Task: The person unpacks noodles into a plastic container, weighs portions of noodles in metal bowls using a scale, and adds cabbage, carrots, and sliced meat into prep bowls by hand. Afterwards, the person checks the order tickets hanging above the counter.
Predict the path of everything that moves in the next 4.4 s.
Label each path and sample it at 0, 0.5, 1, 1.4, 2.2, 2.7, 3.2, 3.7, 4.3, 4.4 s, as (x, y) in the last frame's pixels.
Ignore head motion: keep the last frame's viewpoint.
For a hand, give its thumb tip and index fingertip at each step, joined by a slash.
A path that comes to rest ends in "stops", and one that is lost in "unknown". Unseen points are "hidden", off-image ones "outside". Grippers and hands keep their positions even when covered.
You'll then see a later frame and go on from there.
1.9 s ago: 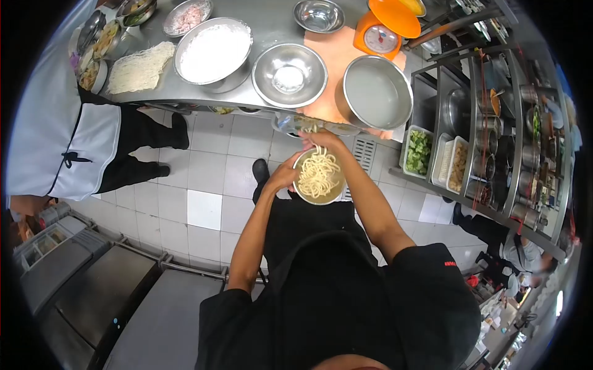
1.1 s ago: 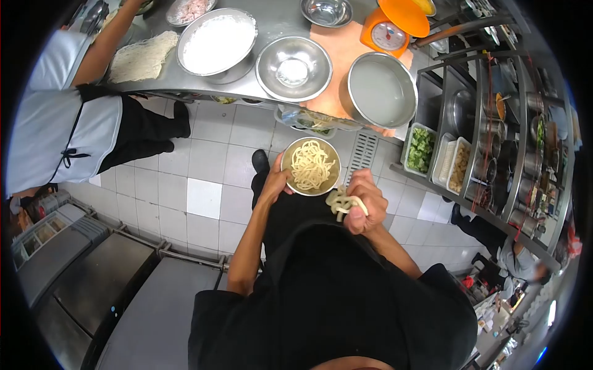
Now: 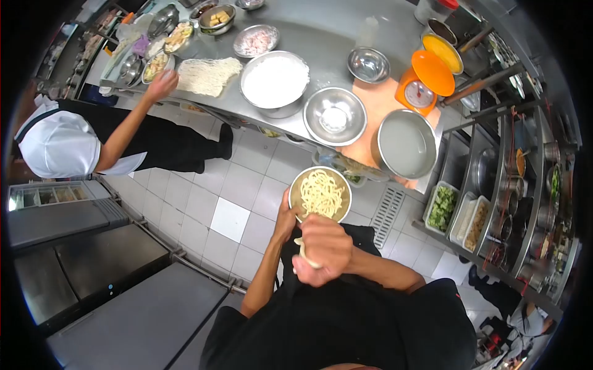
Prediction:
metal bowl of thick noodles: (320, 195) (302, 205) (303, 212) (327, 202) (340, 190) (323, 194) (297, 157) (292, 153) (329, 118) (345, 114)
small bunch of thick noodles: hidden hidden hidden hidden (364, 170) (322, 176) (286, 150) hidden hidden hidden
left hand: (298, 204)/(293, 183) (286, 215)/(279, 196) (285, 221)/(279, 202) (309, 206)/(308, 189) (322, 192)/(321, 175) (302, 198)/(304, 177) (269, 167)/(271, 136) (261, 155)/(265, 126) (295, 124)/(297, 94) (313, 118)/(311, 89)
right hand: (303, 247)/(321, 252) (336, 184)/(335, 177) (331, 153)/(333, 147) (341, 159)/(343, 155) (360, 172)/(359, 167) (319, 179)/(321, 176) (288, 173)/(290, 156) (291, 117)/(296, 105) (309, 135)/(315, 116) (325, 136)/(330, 121)

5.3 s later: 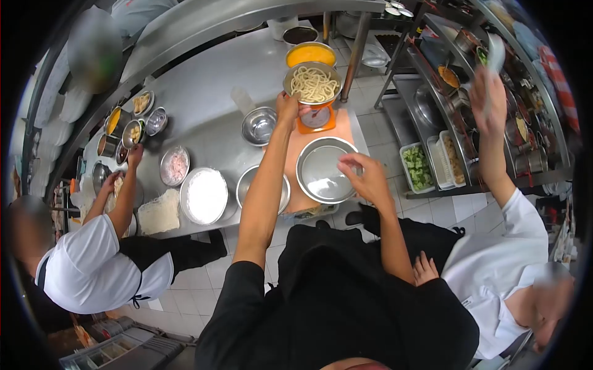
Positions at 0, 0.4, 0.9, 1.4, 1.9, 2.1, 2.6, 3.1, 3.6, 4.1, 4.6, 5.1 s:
metal bowl of tofu cubes: (132, 133) (132, 133) (132, 133) (132, 133) (132, 135) (134, 148) stops
metal bowl of dark red meat: (122, 153) (122, 153) (122, 153) (122, 153) (122, 153) (122, 153) (127, 149) (133, 129) stops
left hand: (298, 91)/(289, 89) (241, 150)/(242, 143) (206, 229)/(210, 223) (137, 155)/(140, 156) (136, 147)/(139, 146) (135, 160)/(140, 157) (129, 153)/(128, 161) (134, 172)/(140, 169) (149, 184)/(152, 179) (232, 154)/(235, 147) (262, 195)/(263, 187) (261, 215)/(262, 209)
right hand: (344, 163)/(345, 158) (287, 176)/(287, 170) (257, 177)/(257, 172) (208, 175)/(205, 169) (169, 152)/(171, 146) (162, 145)/(167, 138) (174, 137)/(184, 129) (153, 121)/(167, 115) (201, 158)/(202, 154) (339, 199)/(344, 193) (327, 194)/(328, 190) (329, 184)/(330, 172)

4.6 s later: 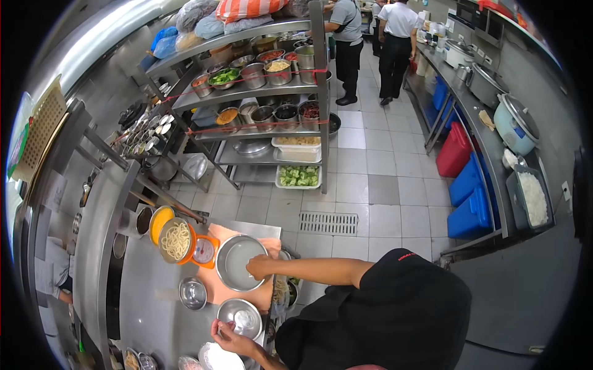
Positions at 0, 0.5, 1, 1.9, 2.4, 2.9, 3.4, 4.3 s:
left hand: (219, 322)/(216, 319) (237, 331)/(234, 328) (241, 344)/(240, 343) (193, 309)/(189, 306) (178, 295)/(176, 292) (223, 369)/(226, 367) (282, 347)/(284, 344) (284, 298)/(288, 290)
right hand: (261, 275)/(259, 271) (253, 269)/(246, 264) (244, 273)/(252, 269) (238, 269)/(239, 267) (234, 271)/(234, 269) (279, 293)/(277, 290) (276, 295)/(274, 288) (280, 287)/(285, 293)

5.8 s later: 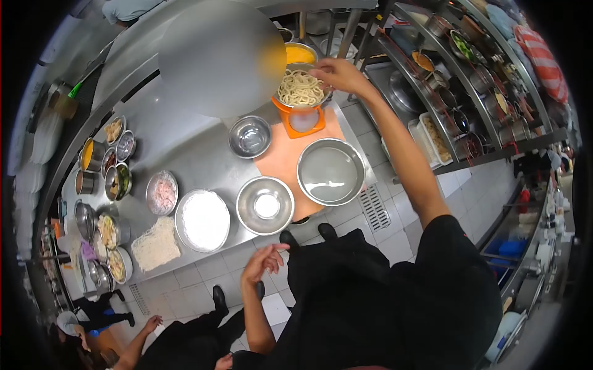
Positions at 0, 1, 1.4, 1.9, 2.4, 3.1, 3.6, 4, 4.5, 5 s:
metal bowl of thick noodles: (302, 89) (243, 239) (261, 302) (254, 293) (251, 263) (247, 242) hidden hidden hidden hidden
steel prep bowl for vegetables: (265, 205) (265, 205) (257, 197) (252, 285) (249, 267) (245, 245) (241, 246) (242, 244) (236, 250) (234, 256)
handful of chopped cabbage: hidden hidden hidden hidden hidden (232, 235) (237, 246) (239, 245) (232, 254) (234, 261)
left hand: (270, 240)/(284, 243) (251, 275)/(241, 264) (267, 327)/(255, 322) (235, 312)/(237, 303) (236, 276)/(238, 270) (236, 256)/(237, 250) (234, 256)/(237, 250) (234, 255)/(235, 249) (230, 257)/(231, 249) (230, 263)/(231, 256)
right hand: (314, 74)/(318, 73) (309, 174)/(304, 170) (256, 171)/(254, 162) (256, 275)/(257, 267) (223, 241)/(226, 227) (230, 234)/(229, 226) (225, 245)/(225, 235) (225, 242)/(226, 234) (232, 262)/(227, 257) (227, 265)/(226, 263)

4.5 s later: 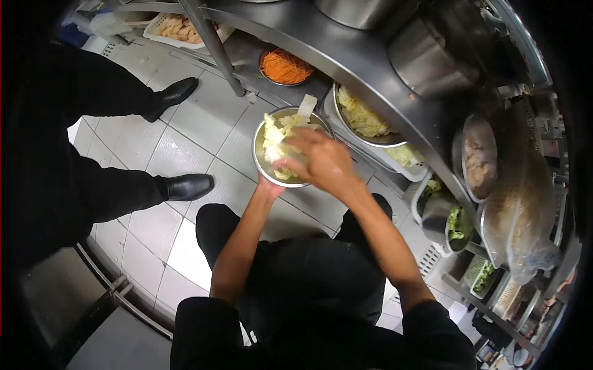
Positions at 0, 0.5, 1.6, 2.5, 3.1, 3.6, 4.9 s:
steel prep bowl for vegetables: (292, 146) (271, 152) (265, 144) (294, 174) (309, 177) (291, 175) (275, 197)
handful of chopped cabbage: (281, 143) (264, 157) (263, 143) (275, 174) (302, 170) (285, 173) (271, 196)
handful of shredded carrots: hidden hidden (271, 67) (313, 220) (303, 178) (285, 182) (272, 207)
left hand: (271, 143)/(289, 136) (254, 152)/(270, 144) (242, 145)/(256, 135) (266, 163)/(291, 149) (267, 171)/(301, 159) (246, 175)/(281, 156) (233, 199)/(263, 178)
right hand: (286, 160)/(291, 135) (267, 150)/(266, 142) (273, 48)/(274, 44) (312, 186)/(300, 164) (448, 33)/(447, 21) outside outside

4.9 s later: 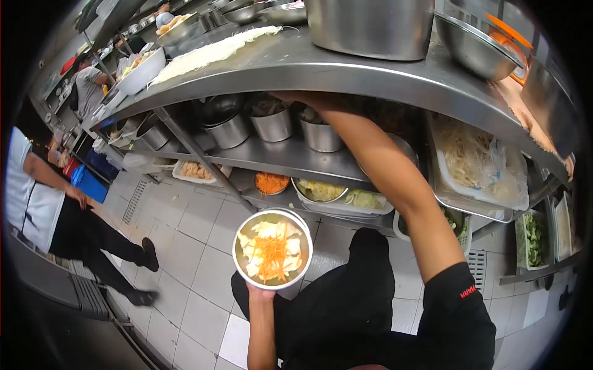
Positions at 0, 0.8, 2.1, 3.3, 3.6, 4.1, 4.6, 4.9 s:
steel prep bowl for vegetables: (272, 249) (264, 222) (271, 261) (254, 261) (255, 262) (254, 235) hidden hidden
steel bowl with white fish balls: hidden (253, 199) (277, 256) (276, 254) (273, 255) (271, 227) (268, 225) (273, 228)
pale sliced meat strips: hidden hidden hidden hidden hidden (236, 134) (268, 242) (273, 246)
left hand: (247, 253)/(263, 239) (237, 211)/(260, 198) (252, 259)/(266, 248) (244, 260)/(257, 248) (245, 261)/(257, 248) (241, 234)/(256, 222) (248, 229)/(268, 216) (257, 231)/(280, 221)
right hand: (297, 95)/(301, 78) (259, 177)/(264, 164) (262, 93)/(272, 95) (268, 92)/(277, 86) (257, 100)/(264, 95) (236, 151)/(243, 149) (243, 113)/(247, 105) (250, 106)/(253, 101)

